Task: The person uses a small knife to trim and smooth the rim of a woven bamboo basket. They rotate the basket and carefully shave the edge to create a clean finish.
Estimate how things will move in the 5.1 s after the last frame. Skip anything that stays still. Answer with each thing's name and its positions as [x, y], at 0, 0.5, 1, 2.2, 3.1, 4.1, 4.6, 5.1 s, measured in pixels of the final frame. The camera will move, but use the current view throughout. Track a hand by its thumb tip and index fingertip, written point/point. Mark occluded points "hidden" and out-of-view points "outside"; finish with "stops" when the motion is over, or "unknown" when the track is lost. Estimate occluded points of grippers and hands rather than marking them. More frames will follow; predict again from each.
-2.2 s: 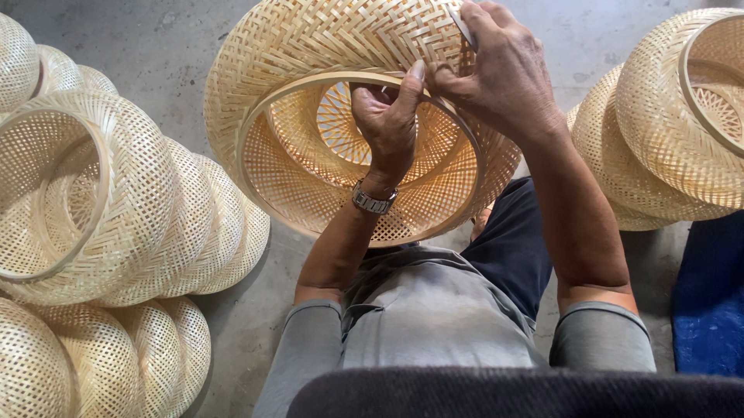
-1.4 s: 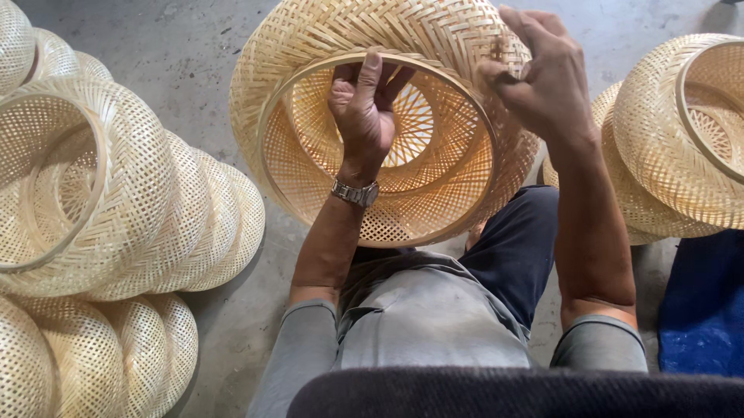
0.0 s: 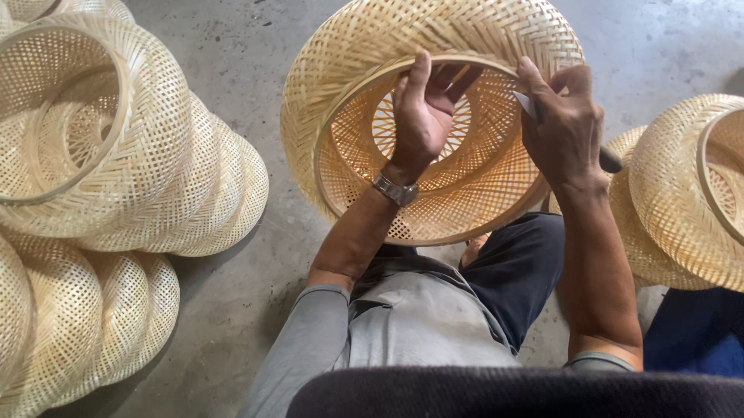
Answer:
woven bamboo basket: [430, 116] [377, 91] [374, 109] [364, 111] [364, 113] [367, 110] stops
knife with wooden handle: [564, 131] [510, 136] [528, 212] [539, 146] [538, 141] [517, 128] [498, 139] [495, 142]
left hand: [426, 61]/[443, 65] [445, 42]/[465, 62] [411, 49]/[424, 62] [418, 78]/[440, 87] [422, 79]/[433, 76] [426, 79]/[429, 73] [427, 80]/[435, 74] [420, 74]/[431, 76]
right hand: [517, 93]/[524, 65] [494, 123]/[507, 85] [533, 164]/[514, 159] [464, 109]/[479, 117] [464, 95]/[479, 115] [475, 100]/[463, 87] [458, 112]/[443, 74] [456, 117]/[437, 76]

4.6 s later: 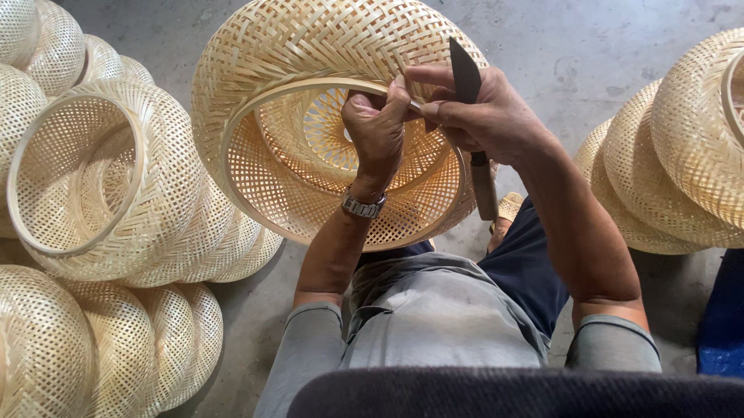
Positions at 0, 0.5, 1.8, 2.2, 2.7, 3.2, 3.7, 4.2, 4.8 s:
woven bamboo basket: [345, 120] [346, 120] [353, 119] [369, 116] [363, 116] [362, 116] [342, 104] [349, 104] [383, 98]
knife with wooden handle: [475, 130] [472, 134] hidden hidden [509, 121] [504, 128] [487, 118] [471, 109] [519, 121]
left hand: [399, 81]/[407, 74] [392, 77]/[403, 76] [405, 79]/[410, 74] [331, 50]/[330, 44] [346, 55]/[340, 40] [344, 52]/[339, 37] [373, 62]/[374, 49] [367, 68]/[374, 53] [331, 76]/[338, 62]
right hand: [430, 110]/[412, 74] [428, 116]/[405, 78] [460, 91]/[485, 19] [464, 88]/[489, 29] [465, 101]/[459, 59] [466, 109]/[457, 56] [441, 108]/[453, 56] [434, 115]/[448, 53] [480, 96]/[526, 2]

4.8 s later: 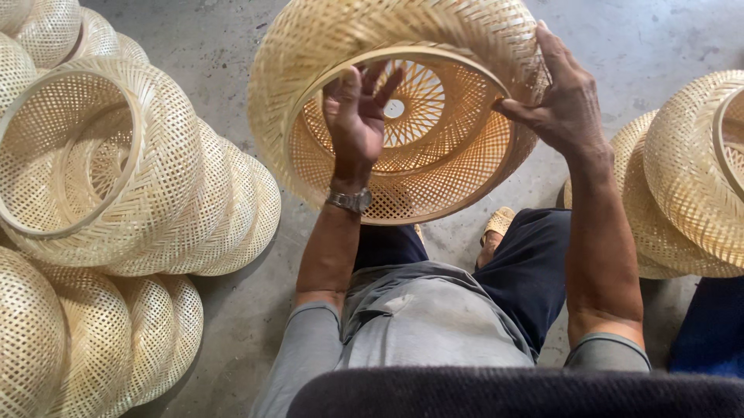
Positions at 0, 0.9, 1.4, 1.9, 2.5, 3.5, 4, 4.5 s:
woven bamboo basket: [398, 102] [430, 109] [415, 121] [385, 120] [359, 116] stops
knife with wooden handle: [527, 135] [581, 154] hidden hidden [522, 160] [567, 136] [559, 141] [535, 128]
left hand: [352, 76]/[359, 63] [377, 65]/[386, 60] [395, 45]/[409, 45] [403, 40]/[419, 49] [419, 69]/[423, 75] [427, 81]/[430, 89] [428, 84]/[435, 88] [418, 86]/[411, 103]
right hand: [490, 109]/[540, 23] [530, 123]/[580, 61] [523, 169]/[557, 128] [486, 155]/[541, 96] [501, 153]/[524, 128] [472, 107]/[498, 120] [472, 100]/[497, 121] [471, 79]/[482, 108]

